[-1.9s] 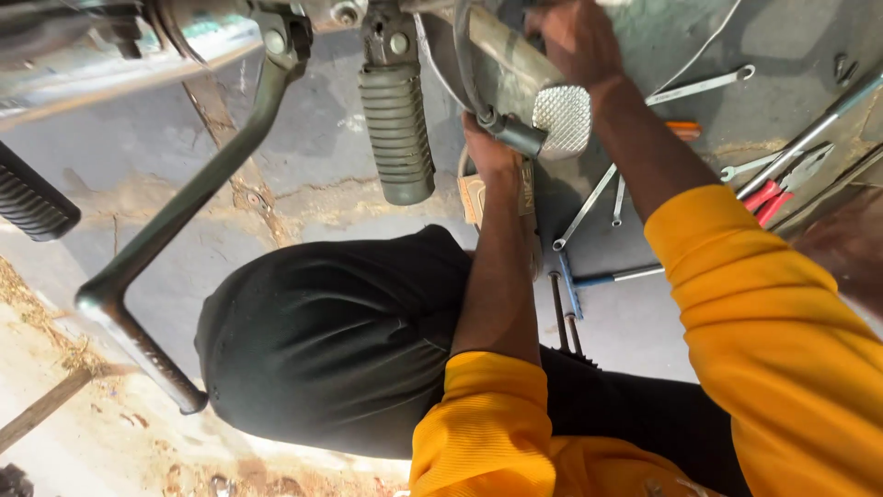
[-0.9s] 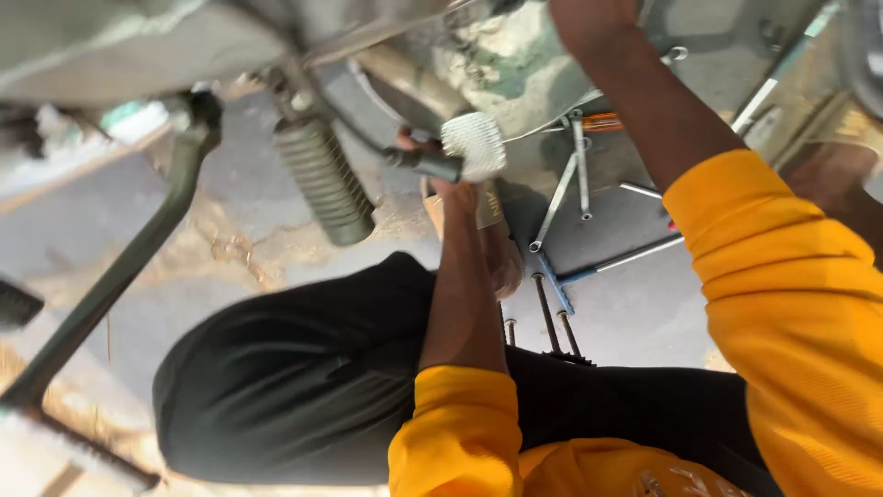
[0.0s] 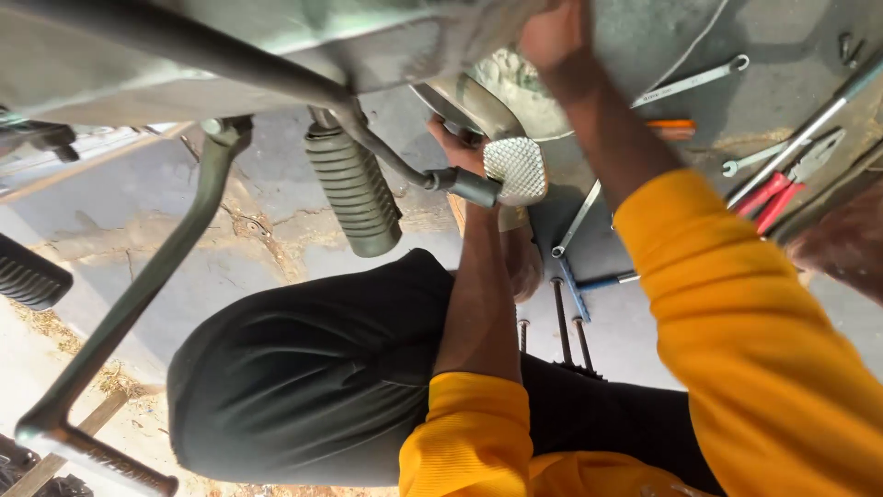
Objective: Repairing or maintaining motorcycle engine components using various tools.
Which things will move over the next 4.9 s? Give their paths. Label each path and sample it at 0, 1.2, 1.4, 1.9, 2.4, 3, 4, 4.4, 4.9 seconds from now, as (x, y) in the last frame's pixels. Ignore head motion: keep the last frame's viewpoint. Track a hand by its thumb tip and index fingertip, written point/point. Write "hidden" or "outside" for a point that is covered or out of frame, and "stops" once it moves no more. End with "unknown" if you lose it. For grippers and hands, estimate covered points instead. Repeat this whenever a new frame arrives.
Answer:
round metal drain pan: (531, 69) (645, 59) stops
dark grey rag: hidden (626, 72) (629, 75) (758, 151) (692, 141) (666, 254) stops
left hand: (493, 125)/(443, 103) (483, 120)/(463, 135) (569, 114)/(594, 123) (759, 194)/(698, 195) (692, 198)/(666, 193) unknown
right hand: (495, 48)/(498, 41) (659, 99)/(658, 86) (642, 117)/(669, 97) (769, 181)/(784, 155) (710, 156)/(715, 185) (759, 159)/(752, 145) outside outside outside

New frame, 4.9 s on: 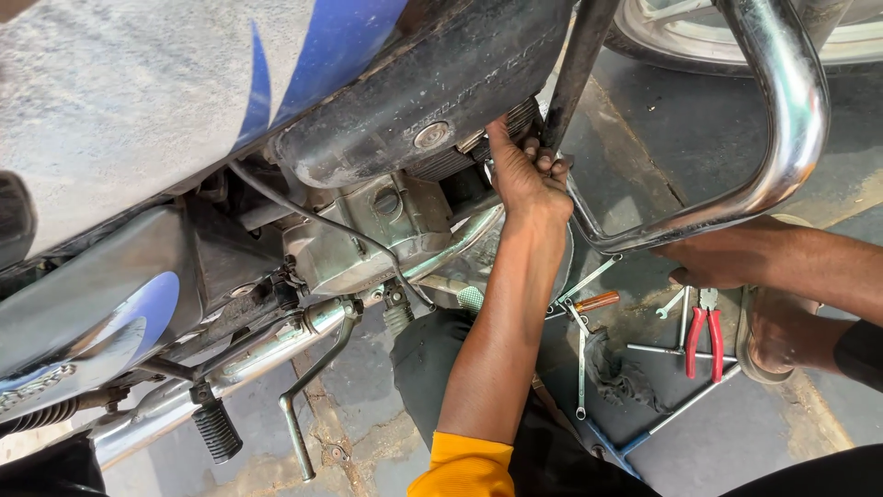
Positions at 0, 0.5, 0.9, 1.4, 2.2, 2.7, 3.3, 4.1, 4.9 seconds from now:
silver T-handle socket wrench: (684, 312) (684, 312) (684, 312) (670, 281) (623, 407) (721, 439) (525, 314) (491, 284) (490, 283)
red-handled pliers: (705, 329) (705, 329) (705, 329) (705, 329) (628, 352) (469, 436) stops
left hand: (494, 104)/(519, 138) (494, 107)/(516, 121) (479, 114)/(505, 107) (484, 120)/(533, 126) (495, 112)/(517, 106) (460, 109)/(504, 89) (492, 113)/(530, 94) (507, 112)/(540, 100) (495, 113)/(534, 107)
right hand: (677, 277)/(662, 250) (648, 298)/(648, 284) (643, 312)/(661, 296) (663, 280)/(676, 282) (681, 350)/(652, 363) outside/(757, 474) (630, 290)/(618, 315) (606, 264)/(602, 288) (596, 264)/(602, 289)

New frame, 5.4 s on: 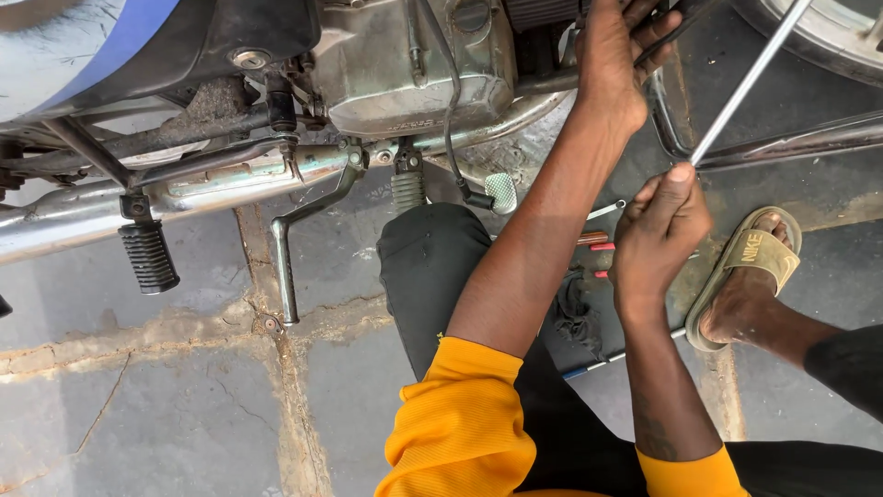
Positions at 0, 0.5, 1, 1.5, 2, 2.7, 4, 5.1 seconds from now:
silver T-handle socket wrench: (748, 83) (696, 157) outside outside outside (858, 29) (695, 239) (685, 226)
left hand: outside outside/(640, 6) outside outside outside outside outside/(653, 2) outside/(659, 4)
right hand: (688, 187)/(648, 214) (667, 241)/(632, 263) outside/(826, 250) (823, 103)/(767, 167) (813, 103)/(760, 168) (774, 114)/(728, 173) (664, 254)/(633, 274) (592, 258)/(589, 265)

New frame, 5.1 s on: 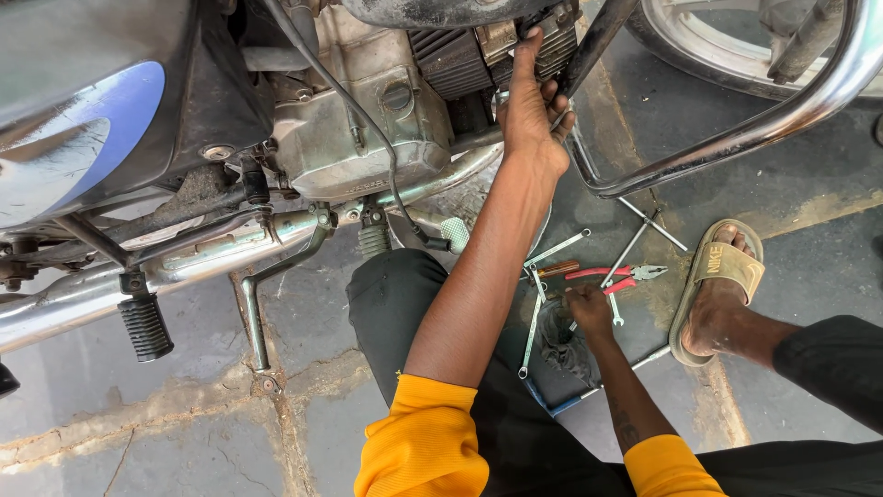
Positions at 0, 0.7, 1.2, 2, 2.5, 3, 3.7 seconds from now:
left hand: (540, 40)/(553, 74) (542, 40)/(553, 80) (535, 42)/(554, 77) (536, 41)/(550, 84) (549, 53)/(561, 92) (539, 62)/(562, 91) (546, 54)/(558, 90)
right hand: (569, 288)/(569, 295) (595, 250)/(585, 261) (630, 30)/(618, 26) (590, 73)/(586, 34) (567, 79)/(577, 38) (571, 70)/(575, 42) (567, 75)/(569, 70)

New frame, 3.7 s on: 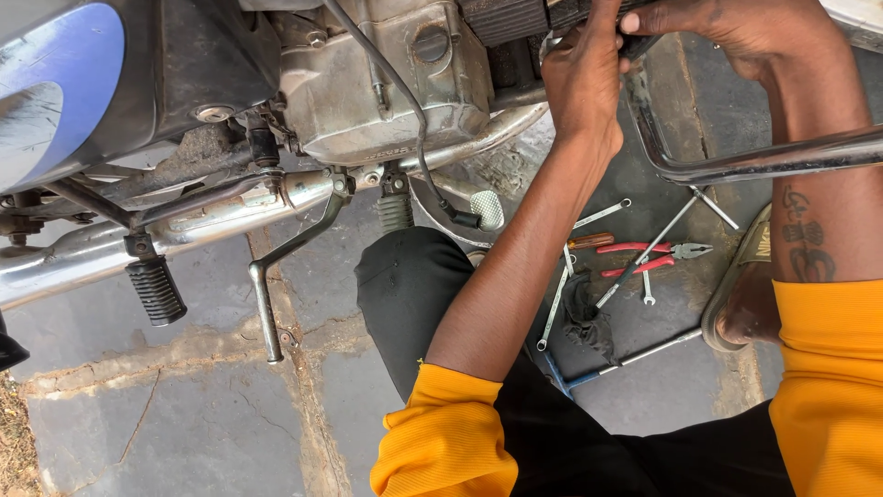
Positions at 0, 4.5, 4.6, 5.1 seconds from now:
left hand: (612, 3)/(619, 49) (622, 33)/(624, 70) (625, 31)/(627, 75) (617, 32)/(611, 40)
right hand: (633, 30)/(636, 21) (777, 173)/(791, 173) (756, 163)/(771, 163) unknown

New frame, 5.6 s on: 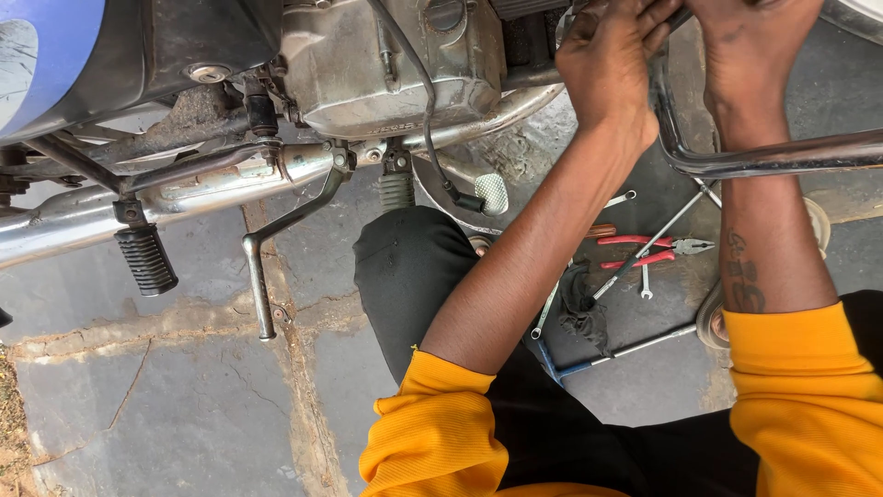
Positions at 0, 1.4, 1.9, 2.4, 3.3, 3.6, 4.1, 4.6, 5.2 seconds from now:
triangular metal engine cover: hidden hidden hidden hidden (675, 37) (703, 129) (692, 163) (690, 154) (659, 124)
long thin steel bolt: hidden (627, 71) (660, 49) (633, 42) (670, 109) hidden hidden hidden (539, 258)
left hand: outside outside outside/(610, 4) outside (655, 76)/outside (699, 230)/(720, 10) (665, 260)/(737, 55) (660, 226)/(725, 53) (660, 115)/(679, 31)
right hand: outside (632, 136)/(637, 104) (672, 71)/(640, 69) (631, 84)/(615, 82) (666, 125)/(645, 112) (647, 183)/(655, 146) (625, 182)/(654, 150) (573, 201)/(569, 187) (575, 261)/(569, 251)

